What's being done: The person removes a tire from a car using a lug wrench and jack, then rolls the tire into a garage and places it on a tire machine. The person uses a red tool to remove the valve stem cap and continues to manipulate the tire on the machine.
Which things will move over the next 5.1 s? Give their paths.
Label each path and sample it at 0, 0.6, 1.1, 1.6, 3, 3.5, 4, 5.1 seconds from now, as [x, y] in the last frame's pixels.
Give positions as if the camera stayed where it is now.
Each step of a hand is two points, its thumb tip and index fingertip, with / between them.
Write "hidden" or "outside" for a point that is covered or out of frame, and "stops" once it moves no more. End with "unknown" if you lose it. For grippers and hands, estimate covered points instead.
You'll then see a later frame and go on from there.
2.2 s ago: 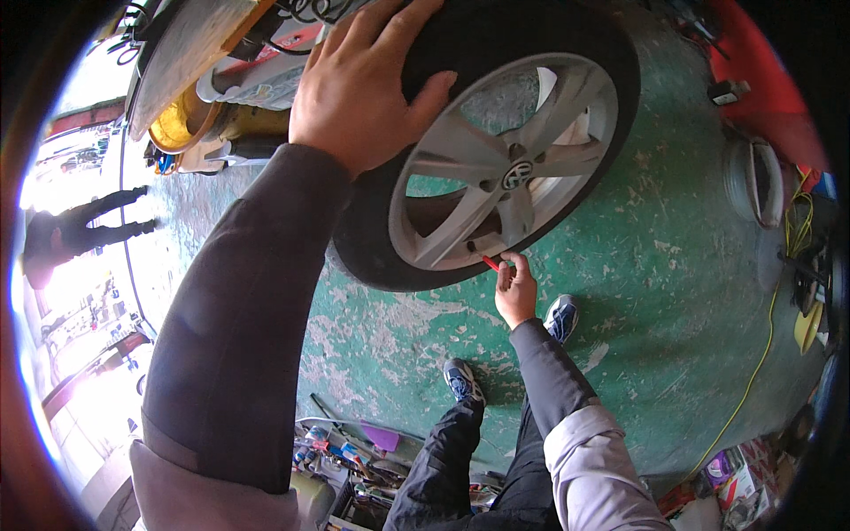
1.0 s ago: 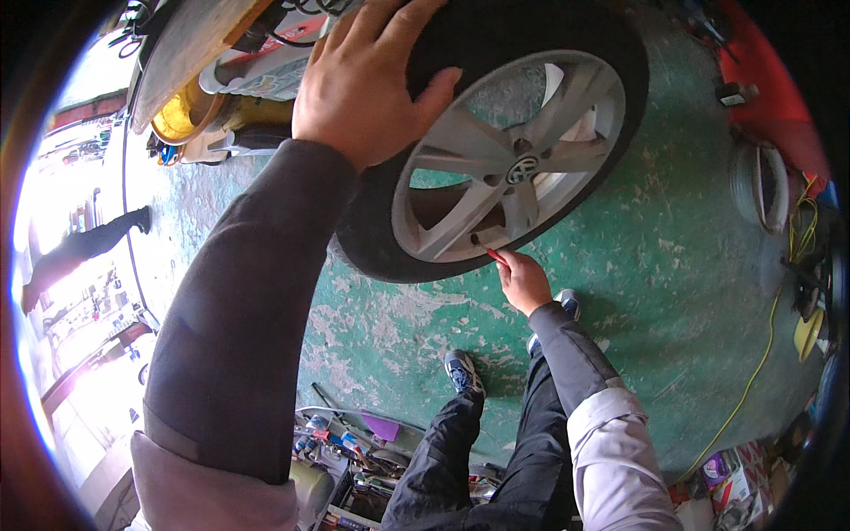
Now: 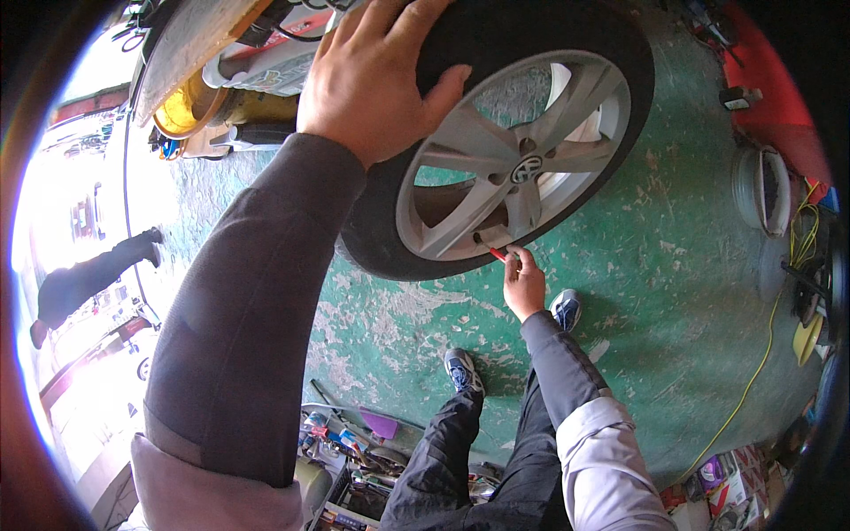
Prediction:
car wheel with black tire and silver rim: [499, 133] [495, 132] [491, 147] [489, 143] [483, 120] [495, 100] [506, 88] [467, 72]
small red-handled valve tool: [498, 254] [497, 254] [501, 259] [500, 259] [491, 252] [585, 271] [767, 139] hidden
tiny metal valve core: hidden hidden hidden hidden hidden [585, 242] [752, 95] hidden
left hand: [456, 73]/outside [457, 73]/outside [460, 70]/outside [459, 69]/outside [460, 75]/outside [443, 92]/[449, 6] [430, 112]/[435, 25] [469, 115]/[472, 34]
right hand: [505, 255]/[512, 248] [506, 256]/[514, 247] [503, 262]/[511, 255] [501, 264]/[501, 254] [491, 251]/[496, 250] [585, 254]/[568, 256] [762, 113]/[734, 108] unknown

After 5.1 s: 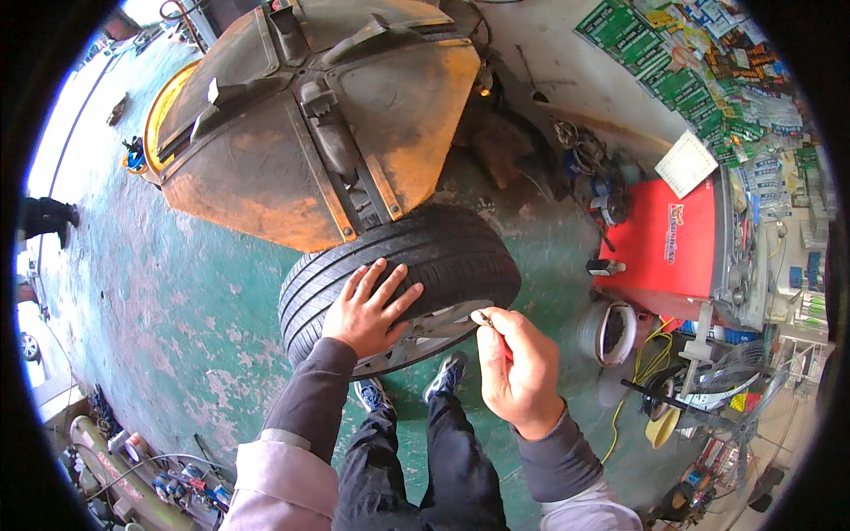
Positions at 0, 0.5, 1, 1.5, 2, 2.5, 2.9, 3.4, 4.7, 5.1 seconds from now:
car wheel with black tire and silver rim: [405, 285] [405, 280] [400, 285] [372, 297] [372, 297] [372, 297] [402, 285] [406, 276] [409, 277] [412, 281]
small red-handled valve tool: [503, 345] [485, 232] [514, 267] [424, 405] [393, 444] [439, 403] [484, 245] [447, 207] hidden hidden
tiny metal valve core: [481, 315] [472, 214] [478, 255] [393, 407] [349, 438] [386, 404] [457, 247] hidden hidden hidden
left hand: [401, 324]/[421, 287] [395, 331]/[414, 297] [406, 329]/[414, 286] [379, 413]/[380, 404] [341, 442]/[338, 435] [378, 411]/[375, 398] [399, 295]/[383, 265] [385, 304]/[373, 265] [387, 299]/[378, 260] [377, 291]/[358, 259]
right hand: [485, 328]/[482, 312] [475, 222]/[471, 220] [490, 266]/[480, 253] [414, 414]/[397, 398] [363, 450]/[348, 435] [398, 407]/[392, 402] [459, 249]/[465, 255] [436, 167]/[436, 173] [448, 277]/[464, 246] [460, 257]/[467, 230]

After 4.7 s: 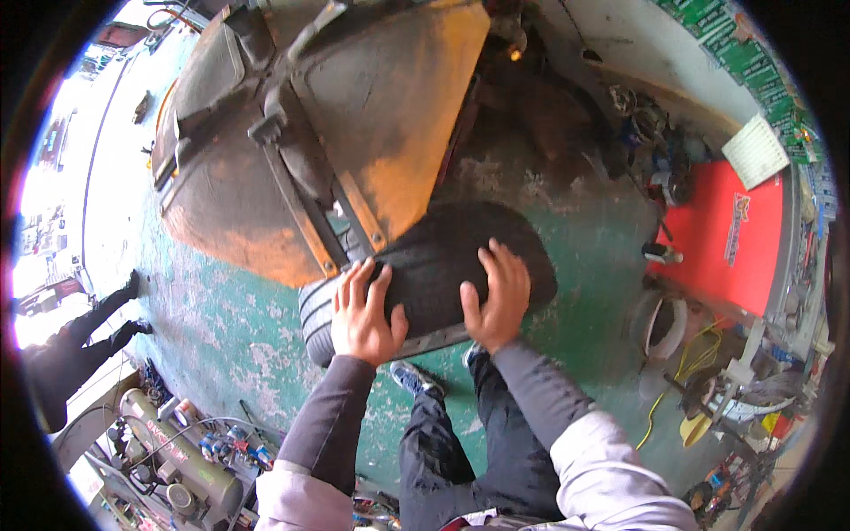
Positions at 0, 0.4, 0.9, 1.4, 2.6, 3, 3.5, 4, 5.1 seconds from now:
car wheel with black tire and silver rim: [428, 279] [430, 285] [444, 282] [509, 269] [466, 214] [501, 210] [510, 194] [518, 192] [499, 190]
bead breaker arm with metal lever handle: [653, 212] [653, 212] [653, 212] [653, 212] [653, 212] [653, 212] [653, 212] [697, 150] [642, 137]
left hand: [397, 310]/[386, 270] [383, 306]/[363, 270] [395, 321]/[357, 297] [454, 279]/[458, 280] [541, 265]/[555, 203] [518, 235]/[535, 177] [531, 212]/[536, 159] [534, 196]/[546, 148] [526, 191]/[539, 145]
right hand: [465, 287]/[486, 251] [480, 266]/[491, 232] [517, 280]/[525, 275] [517, 342]/[511, 327] [468, 292]/[456, 284] [601, 209]/[596, 215] [671, 211]/[654, 205] [730, 155]/[709, 146] [680, 123]/[647, 129]

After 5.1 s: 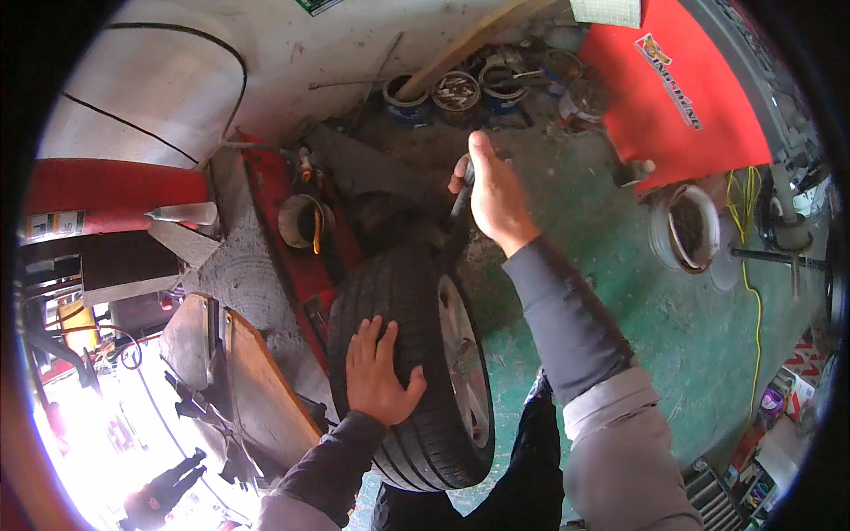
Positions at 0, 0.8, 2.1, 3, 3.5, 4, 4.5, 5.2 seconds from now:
car wheel with black tire and silver rim: [409, 365] hidden [416, 375] [420, 367] [419, 358] [412, 383] [413, 390] [418, 398]
bead breaker arm with metal lever handle: [461, 202] [438, 227] [457, 210] [478, 184] [472, 195] [449, 209] stops
right hand: [476, 133]/[461, 177] [423, 205]/[428, 219] [430, 126]/[448, 151] [463, 98]/[470, 122] [439, 114]/[454, 138] [460, 211]/[487, 208] [439, 422]/[476, 401] [429, 422]/[461, 404]

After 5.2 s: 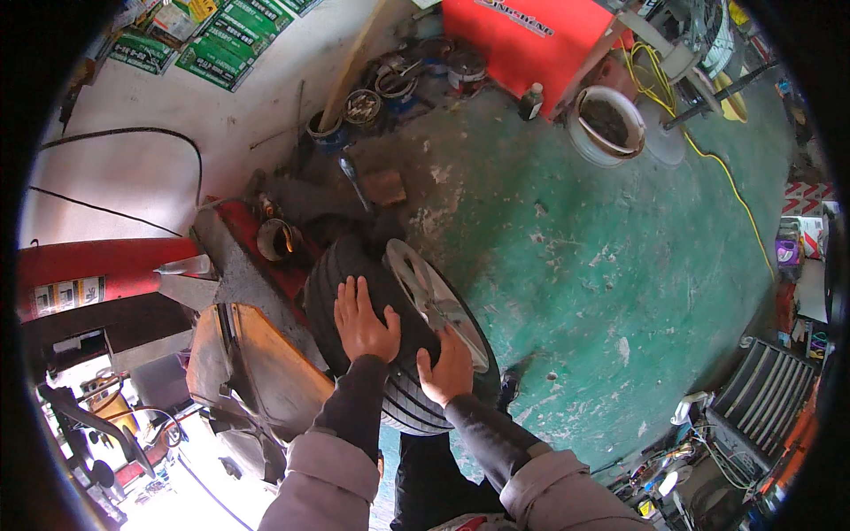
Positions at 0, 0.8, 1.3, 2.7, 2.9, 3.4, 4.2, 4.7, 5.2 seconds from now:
car wheel with black tire and silver rim: [401, 332] [383, 323] [403, 308] [444, 358] [469, 386] [528, 466] [553, 438] [508, 391] [467, 362]
left hand: [385, 309]/[359, 278] [407, 312]/[373, 281] [402, 322]/[371, 285] [532, 391]/[505, 369] [556, 431]/[539, 417] [595, 441]/[600, 412] [562, 475]/[572, 457] [564, 418]/[525, 432] [496, 356]/[439, 374]
right hand: [421, 353]/[444, 329] [439, 354]/[455, 330] [442, 358]/[456, 329] [553, 337]/[558, 324] [574, 338]/[576, 318] [521, 451]/[499, 438] [596, 426]/[580, 408] [571, 341]/[570, 331] [493, 275]/[505, 273]

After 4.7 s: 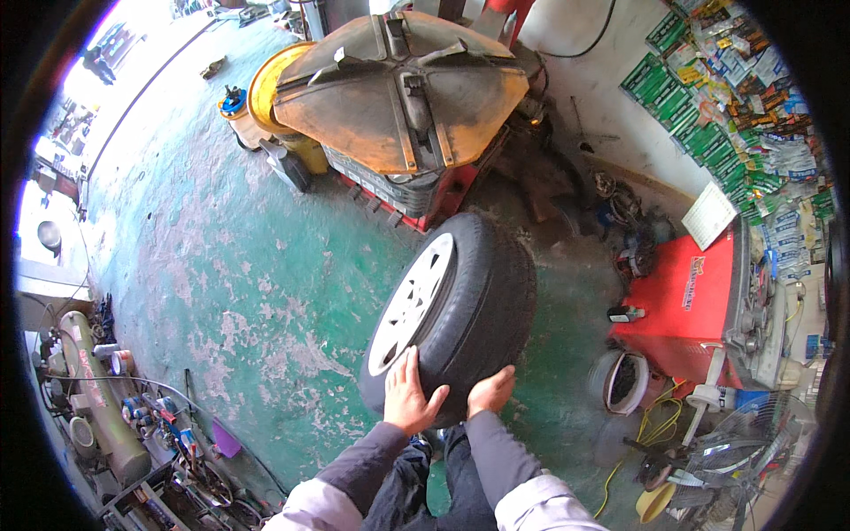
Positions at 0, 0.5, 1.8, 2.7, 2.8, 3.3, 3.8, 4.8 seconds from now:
car wheel with black tire and silver rim: [449, 319] [481, 268] [541, 190] [522, 208] [520, 210] [524, 212] [520, 203] [516, 206]
bead breaker arm with metal lever handle: hidden hidden [633, 245] [632, 182] stops
left hand: [447, 383]/[413, 347] [522, 284]/[487, 238] [527, 190]/[537, 167] [522, 180]/[539, 161] stops
right hand: [512, 366]/[502, 370] [556, 279]/[544, 295] [659, 264]/[647, 252] [628, 177]/[604, 183] [601, 187]/[585, 199] [498, 202]/[530, 206] [484, 204]/[510, 198] [483, 203]/[508, 198]

